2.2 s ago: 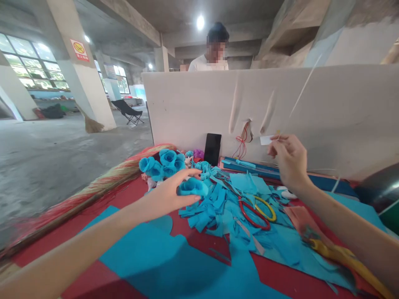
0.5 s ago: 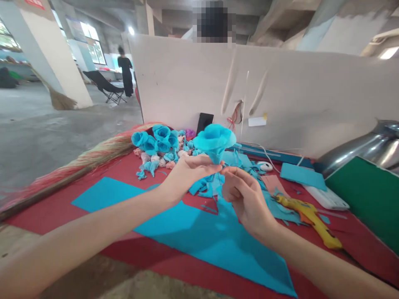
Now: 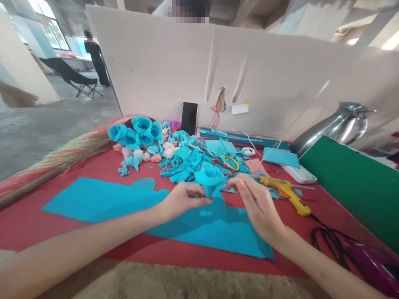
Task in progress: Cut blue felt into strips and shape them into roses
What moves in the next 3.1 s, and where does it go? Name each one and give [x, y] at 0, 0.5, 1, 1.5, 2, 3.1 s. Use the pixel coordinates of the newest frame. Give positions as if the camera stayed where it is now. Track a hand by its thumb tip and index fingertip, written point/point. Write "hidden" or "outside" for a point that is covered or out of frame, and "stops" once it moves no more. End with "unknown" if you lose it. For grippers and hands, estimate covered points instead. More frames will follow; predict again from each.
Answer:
blue felt rose: [209, 179] [210, 180] [210, 188] [209, 194] [210, 193] [217, 191]
long thin clear strip: [284, 137] [271, 146] [282, 150] [283, 162] [279, 195] [259, 172]
left hand: [213, 201]/[210, 204] [209, 202]/[207, 204] [209, 203]/[212, 205] [211, 206]/[211, 210] [208, 205]/[209, 208] [209, 208]/[208, 211]
right hand: [237, 182]/[227, 193] [225, 196]/[225, 210] [218, 201]/[207, 199] [219, 206]/[208, 209] [225, 202]/[219, 204] [227, 198]/[223, 200]

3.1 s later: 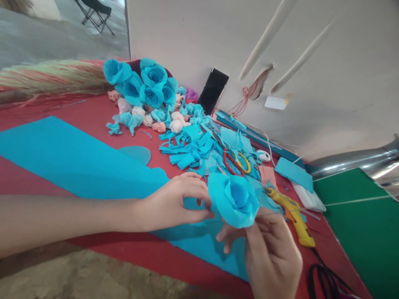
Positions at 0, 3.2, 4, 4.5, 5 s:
blue felt rose: [234, 199] [233, 210] [226, 147] [225, 155] [214, 158]
long thin clear strip: [330, 204] [375, 205] [303, 106] [304, 113] [277, 105]
left hand: [215, 216]/[212, 218] [216, 229]/[218, 227] [235, 193]/[233, 202] [223, 209]/[231, 189] [235, 189]/[226, 128]
right hand: [249, 215]/[244, 218] [264, 218]/[262, 216] [247, 190]/[232, 194] [250, 187]/[238, 191] [237, 195]/[223, 199]

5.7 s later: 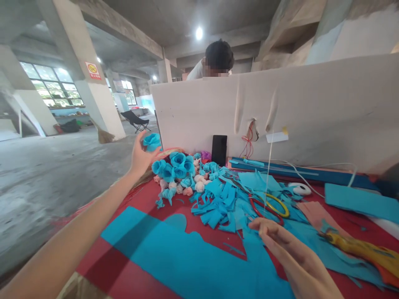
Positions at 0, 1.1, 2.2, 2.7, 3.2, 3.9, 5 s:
blue felt rose: [152, 142] hidden [160, 149] [165, 153] [165, 156] [165, 161] [165, 161]
left hand: [160, 146]/[147, 131] [164, 161]/[166, 143] [167, 153]/[167, 145] [168, 152]/[170, 147] [172, 166]/[173, 166] [175, 180]/[173, 184] [167, 195]/[166, 198]

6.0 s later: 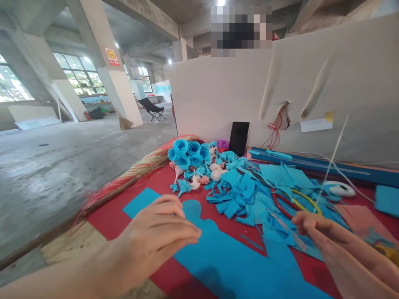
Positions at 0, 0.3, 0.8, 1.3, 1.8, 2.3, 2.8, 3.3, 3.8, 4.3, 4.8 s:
long thin clear strip: [327, 176] outside outside outside outside outside [388, 145] [391, 139] outside [315, 130] [274, 134]
red and yellow handled scissors: [289, 199] [289, 199] [289, 199] [289, 199] [289, 199] [289, 199] hidden hidden hidden hidden [300, 193]
left hand: [191, 236]/[206, 238] [260, 206]/[252, 204] [291, 179]/[275, 184] [283, 181]/[272, 185] [284, 185]/[258, 184] [300, 186]/[304, 172] [356, 212]/[360, 216] [351, 204]/[354, 222] [347, 203]/[353, 218] [287, 184]/[287, 190] [262, 168]/[264, 176]
right hand: [313, 238]/[306, 224] [375, 223]/[359, 210] outside outside outside [381, 205]/[360, 205] [354, 214]/[334, 221] [342, 213]/[320, 208] [342, 213]/[318, 208] unknown

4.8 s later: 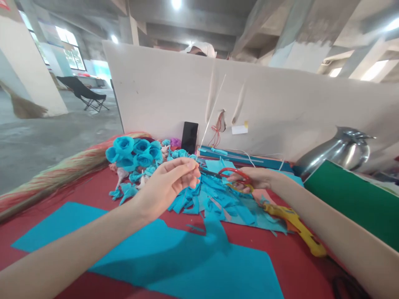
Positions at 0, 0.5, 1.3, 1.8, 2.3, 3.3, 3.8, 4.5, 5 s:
long thin clear strip: [204, 135] [211, 137] [239, 164] [233, 154] [219, 137] [236, 154] [226, 187] hidden hidden
red and yellow handled scissors: [229, 180] [234, 182] [240, 191] [235, 181] [229, 173] [239, 207] [240, 209] [241, 212] [244, 201]
left hand: [196, 163]/[197, 169] [199, 169]/[200, 175] [230, 189]/[225, 199] [216, 183]/[211, 192] [209, 169]/[205, 178] [218, 178]/[216, 184] [223, 186]/[221, 194] [222, 190]/[219, 197] [226, 196]/[225, 205]
right hand: [226, 175]/[230, 183] [237, 176]/[235, 185] [238, 171]/[233, 178] [238, 162]/[227, 177] [234, 170]/[234, 184] [239, 209]/[222, 196] unknown

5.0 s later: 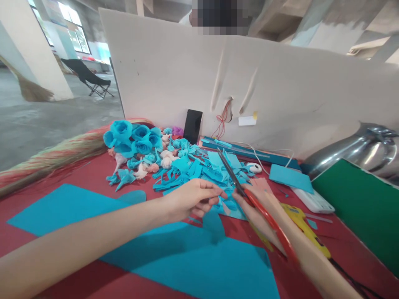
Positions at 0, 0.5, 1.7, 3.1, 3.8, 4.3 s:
red and yellow handled scissors: [247, 197] hidden [220, 211] stops
left hand: [227, 190]/[225, 199] [212, 173]/[216, 180] [219, 172]/[224, 177] [186, 189]/[193, 184] [185, 186]/[192, 183] [198, 173]/[204, 175]

